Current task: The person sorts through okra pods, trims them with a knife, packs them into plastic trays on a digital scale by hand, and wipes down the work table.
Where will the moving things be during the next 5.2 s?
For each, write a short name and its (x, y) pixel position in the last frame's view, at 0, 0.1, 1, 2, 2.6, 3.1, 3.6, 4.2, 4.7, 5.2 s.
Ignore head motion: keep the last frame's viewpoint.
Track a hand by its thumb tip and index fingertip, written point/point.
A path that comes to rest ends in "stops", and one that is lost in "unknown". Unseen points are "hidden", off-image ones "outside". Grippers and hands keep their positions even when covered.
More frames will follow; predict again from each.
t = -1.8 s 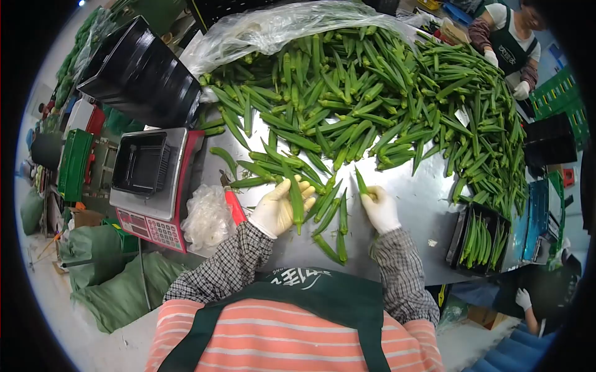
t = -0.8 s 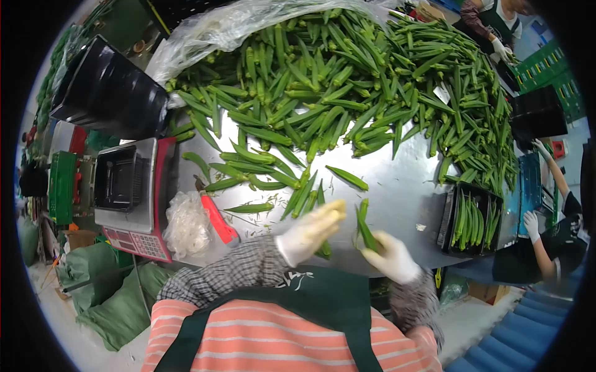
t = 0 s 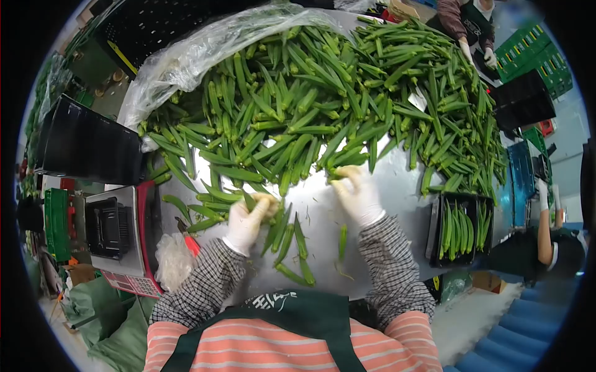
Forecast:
bunch of okra pods: hidden hidden hidden (240, 225) (261, 257) (250, 256) (249, 265) (246, 262) (245, 264) (243, 265)
okra pod: hidden hidden hidden hidden hidden hidden hidden (357, 221) (394, 307) hidden
left hand: (267, 201)/(273, 202) (248, 166)/(249, 159) (258, 209)/(263, 193) (247, 216)/(259, 213) (262, 246)/(276, 245) (242, 246)/(253, 242) (246, 267)/(256, 251) (249, 259)/(255, 250) (288, 213)/(283, 198) (242, 265)/(250, 254)
right hand: (333, 186)/(338, 173) (325, 163)/(329, 147) (349, 180)/(349, 164) (406, 287)/(408, 276) (344, 176)/(350, 167) (310, 204)/(321, 194) (302, 218)/(307, 209) (364, 240)/(366, 230) (402, 295)/(411, 287) (297, 272)/(298, 260)

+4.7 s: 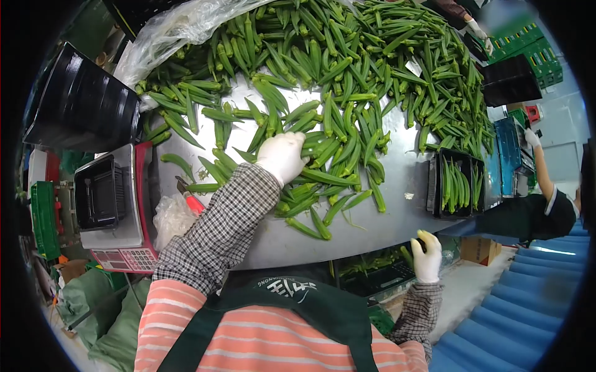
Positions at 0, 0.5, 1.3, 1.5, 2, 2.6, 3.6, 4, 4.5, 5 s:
bunch of okra pods: (259, 216) (257, 217) (251, 229) (238, 229) (233, 232) (222, 230) (99, 190) stops
bunch of okra pods: hidden hidden hidden hidden hidden hidden hidden (214, 171) (216, 194) (229, 208)
left hand: (303, 158)/(297, 144) (261, 211)/(266, 202) (247, 221)/(255, 211) (234, 222)/(242, 212) (216, 225)/(227, 213) (203, 226)/(213, 206) (176, 195)/(175, 177) (200, 169)/(199, 158) (199, 185)/(214, 181) (241, 220)/(249, 202)
right hand: (413, 243)/(420, 234) (317, 217)/(318, 203) (312, 224)/(305, 219) (374, 254)/(373, 248) (257, 204)/(252, 190) (230, 226)/(219, 200) (382, 246)/(383, 231) (295, 217)/(298, 198) (294, 189)/(296, 182) (284, 248)/(284, 235)

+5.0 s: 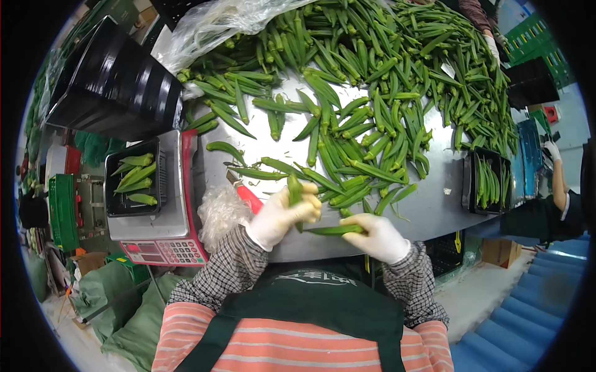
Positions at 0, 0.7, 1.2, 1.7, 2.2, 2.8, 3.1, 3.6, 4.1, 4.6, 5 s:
bunch of okra pods: (295, 195) (265, 175) (242, 156) (284, 178) (270, 197) (281, 209) (280, 219) (90, 227) (137, 195) stops
okra pod: hidden hidden hidden hidden hidden hidden hidden hidden hidden (129, 173) (154, 219)
left hand: (310, 207)/(315, 190) (256, 183)/(256, 170) (249, 146)/(251, 136) (263, 165)/(285, 158) (252, 194)/(274, 175) (266, 208)/(284, 185) (272, 223)/(282, 202) (94, 233)/(73, 209) (111, 197)/(106, 174) (118, 185)/(118, 177) (148, 237)/(148, 221)
right hand: (347, 236)/(346, 223) (357, 187)/(357, 180) (328, 171)/(335, 162) (309, 180)/(312, 161) (298, 180)/(299, 169) (327, 160)/(322, 163) (285, 195)/(291, 194) (325, 201)/(326, 206) (316, 194)/(318, 197) (319, 194)/(321, 197) (277, 212)/(273, 193)

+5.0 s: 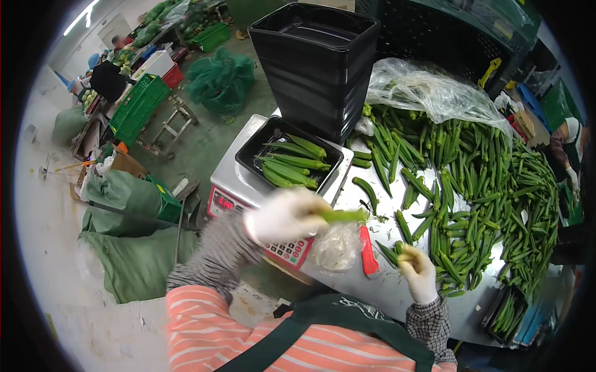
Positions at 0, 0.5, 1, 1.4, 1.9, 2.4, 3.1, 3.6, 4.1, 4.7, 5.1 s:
okra pod: (341, 216) (386, 263) (413, 287) (457, 324) hidden hidden hidden hidden hidden hidden hidden
okra pod: hidden (302, 183) (394, 255) (440, 288) (430, 280) hidden hidden hidden hidden hidden hidden
long okra pod: (381, 172) (381, 172) (381, 172) (381, 172) (381, 172) (381, 172) (380, 168) (382, 190) (311, 164) (296, 152) (296, 152)
left hand: (323, 225)/(328, 212) (292, 190)/(294, 180) (385, 207)/(395, 213) (444, 284)/(442, 280) (392, 277)/(395, 270) (324, 266)/(328, 257) (353, 241)/(358, 237) (363, 226)/(370, 214) (286, 155)/(304, 138) (185, 177)/(186, 166) (188, 197)/(189, 188)
right hand: (402, 262)/(404, 248) (401, 261)/(393, 253) (427, 277)/(417, 271) (451, 330)/(454, 324) (448, 299)/(449, 299) (394, 217)/(396, 217) (382, 183)/(389, 182) (388, 198)/(380, 201) (360, 194)/(355, 193) (365, 190)/(368, 183) (369, 188)/(374, 187)

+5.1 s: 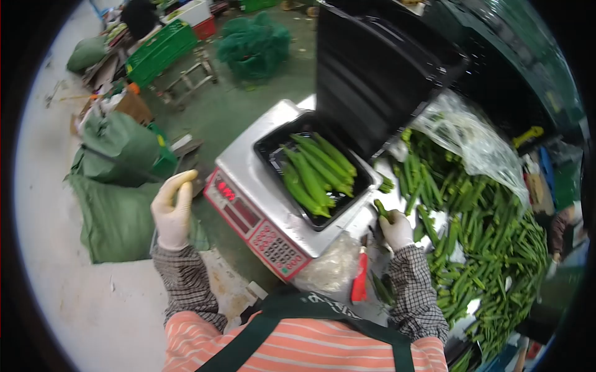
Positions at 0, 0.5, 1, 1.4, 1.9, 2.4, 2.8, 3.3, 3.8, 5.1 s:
black plastic tray: (315, 170) (315, 170) (315, 170) (315, 170) (314, 173) (424, 295) outside outside stops
black plastic tray: hidden hidden hidden hidden hidden hidden hidden (280, 90) (305, 187) (305, 187)
bunch of okra pods: (307, 184) (307, 184) (307, 184) (307, 184) (310, 189) (417, 305) outside outside stops
curved okra pod: (382, 209) (384, 220) (320, 177) (327, 171) (327, 175) hidden hidden hidden hidden hidden
left hand: (187, 185)/(190, 174) (251, 201)/(262, 188) (318, 192)/(337, 184) (146, 184)/(150, 170) (170, 189)/(174, 173) (433, 65)/(432, 40) (401, 37)/(389, 31) (312, 178)/(294, 166) (408, 294)/(422, 287) (434, 316)/(434, 320)
right hand: (383, 218)/(387, 216) (391, 224)/(381, 213) (385, 237)/(389, 216) (382, 250)/(382, 238) (333, 213)/(332, 226) (426, 330)/(421, 328) outside outside (452, 353)/(456, 350) (432, 371)/(427, 369)

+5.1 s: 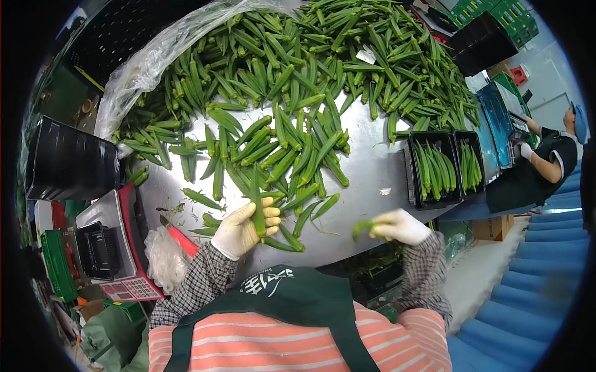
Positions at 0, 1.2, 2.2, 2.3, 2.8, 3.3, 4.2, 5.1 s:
bunch of okra pods: (258, 206) (262, 197) (270, 188) (274, 181) (266, 182) (276, 191) (271, 203) (272, 212)
small curled okra pod: hidden (332, 129) (332, 129) (332, 129) (331, 142) (295, 175) (281, 194) (284, 211)
left hand: (250, 203)/(270, 200) (257, 197)/(280, 185) (271, 187)/(284, 177) (273, 181)/(285, 171) (270, 187)/(282, 172) (282, 189)/(289, 179) (269, 192)/(287, 186) (268, 206)/(286, 199)
right hand: (376, 231)/(373, 232) (321, 165)/(328, 167) (325, 168)/(327, 165) (297, 203)/(298, 190) (343, 157)/(344, 153) (302, 191)/(299, 180) (321, 180)/(314, 166) (350, 154)/(355, 142)

